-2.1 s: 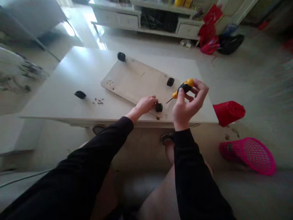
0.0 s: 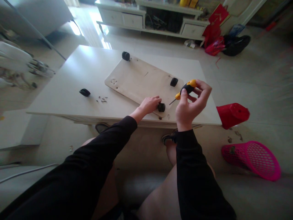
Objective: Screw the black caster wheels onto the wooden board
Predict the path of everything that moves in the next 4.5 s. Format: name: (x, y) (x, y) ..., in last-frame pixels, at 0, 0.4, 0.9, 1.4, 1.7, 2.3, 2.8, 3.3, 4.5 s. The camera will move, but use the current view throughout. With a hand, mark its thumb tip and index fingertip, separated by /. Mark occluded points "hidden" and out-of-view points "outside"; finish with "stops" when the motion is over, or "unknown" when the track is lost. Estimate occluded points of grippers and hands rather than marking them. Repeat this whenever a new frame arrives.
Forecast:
yellow and black screwdriver: (185, 90) (185, 90) (184, 91) (177, 94) (175, 94) (172, 92) (169, 92) (167, 93) (166, 90)
black caster wheel: (162, 108) (161, 107) (161, 108) (161, 109) (159, 109) (153, 106) (152, 106) stops
left hand: (158, 104)/(160, 105) (156, 104)/(159, 106) (158, 104)/(160, 105) (160, 103)/(160, 104) (159, 102)/(160, 104) (155, 99)/(157, 100) (152, 100)/(153, 101) (142, 95)/(145, 94) (126, 100)/(127, 98)
right hand: (184, 94)/(194, 81) (184, 93)/(194, 82) (182, 94)/(192, 82) (175, 95)/(181, 86) (175, 95)/(181, 86) (171, 93)/(180, 86) (168, 93)/(175, 87) (165, 93)/(173, 87) (164, 91)/(171, 85)

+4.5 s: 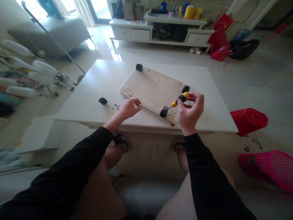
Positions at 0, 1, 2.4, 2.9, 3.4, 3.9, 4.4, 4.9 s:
yellow and black screwdriver: (181, 99) (186, 99) (182, 99) (175, 99) (167, 102) (173, 102) (170, 103) (160, 103)
black caster wheel: (164, 112) (164, 112) (164, 112) (161, 114) (150, 124) (150, 124) (150, 124) (147, 122)
left hand: (140, 108)/(141, 106) (151, 113)/(152, 112) (162, 121)/(159, 110) (167, 142)/(162, 141) (166, 149)/(164, 142) (161, 151)/(159, 145) (161, 154)/(160, 149) (163, 158)/(163, 153)
right hand: (179, 100)/(187, 94) (184, 100)/(193, 94) (181, 101)/(190, 94) (174, 101)/(181, 95) (166, 104)/(173, 98) (172, 104)/(182, 96) (170, 105)/(179, 97) (159, 104)/(166, 97)

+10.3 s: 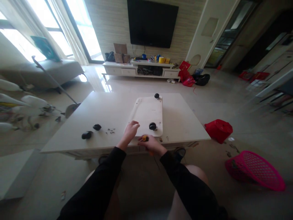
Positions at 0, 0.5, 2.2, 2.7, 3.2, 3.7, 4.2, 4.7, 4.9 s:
yellow and black screwdriver: (145, 139) (168, 134) (159, 131) (160, 137) (164, 139) (159, 140) (161, 112) (145, 113) (143, 115)
pale wooden board: hidden (146, 116) (141, 120) (141, 120) (150, 119) (149, 119) (147, 120) stops
right hand: (138, 143)/(140, 140) (162, 127)/(162, 129) (153, 128)/(158, 128) (154, 129)/(156, 131) (158, 127)/(161, 132) (148, 137)/(152, 135) (159, 112)/(166, 108) (143, 114)/(149, 107) (139, 116)/(145, 109)

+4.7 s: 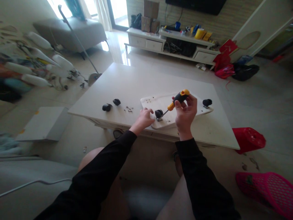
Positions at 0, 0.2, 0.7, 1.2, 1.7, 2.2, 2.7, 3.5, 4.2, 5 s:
yellow and black screwdriver: (178, 100) (174, 101) (173, 102) (170, 102) (170, 101) (169, 101) (170, 100) (167, 99) (172, 101) (174, 100)
left hand: (152, 120)/(154, 114) (152, 120)/(154, 114) (152, 117)/(154, 113) (154, 114)/(154, 112) (164, 115)/(164, 116) (164, 114)/(165, 116) (165, 114)/(166, 116) (165, 114)/(165, 115) (166, 115)/(163, 116) (166, 117)/(167, 117)
right hand: (175, 100)/(185, 94) (170, 102)/(179, 95) (169, 103)/(180, 97) (167, 104)/(174, 96) (165, 105)/(174, 94) (162, 104)/(172, 95) (162, 103)/(170, 95) (163, 105)/(171, 95) (161, 104)/(170, 97) (164, 102)/(178, 94)

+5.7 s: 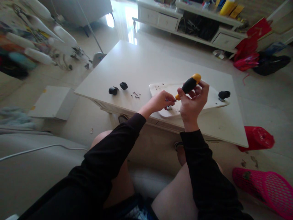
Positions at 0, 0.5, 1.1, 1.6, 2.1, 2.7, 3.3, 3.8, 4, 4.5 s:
yellow and black screwdriver: (188, 86) (183, 84) (185, 86) (185, 85) (186, 85) (185, 85) (182, 83) (183, 84) (181, 84) (185, 84)
right hand: (177, 89)/(193, 81) (176, 90)/(189, 78) (175, 90)/(188, 79) (175, 91)/(188, 79) (176, 90)/(189, 79) (175, 90)/(188, 79) stops

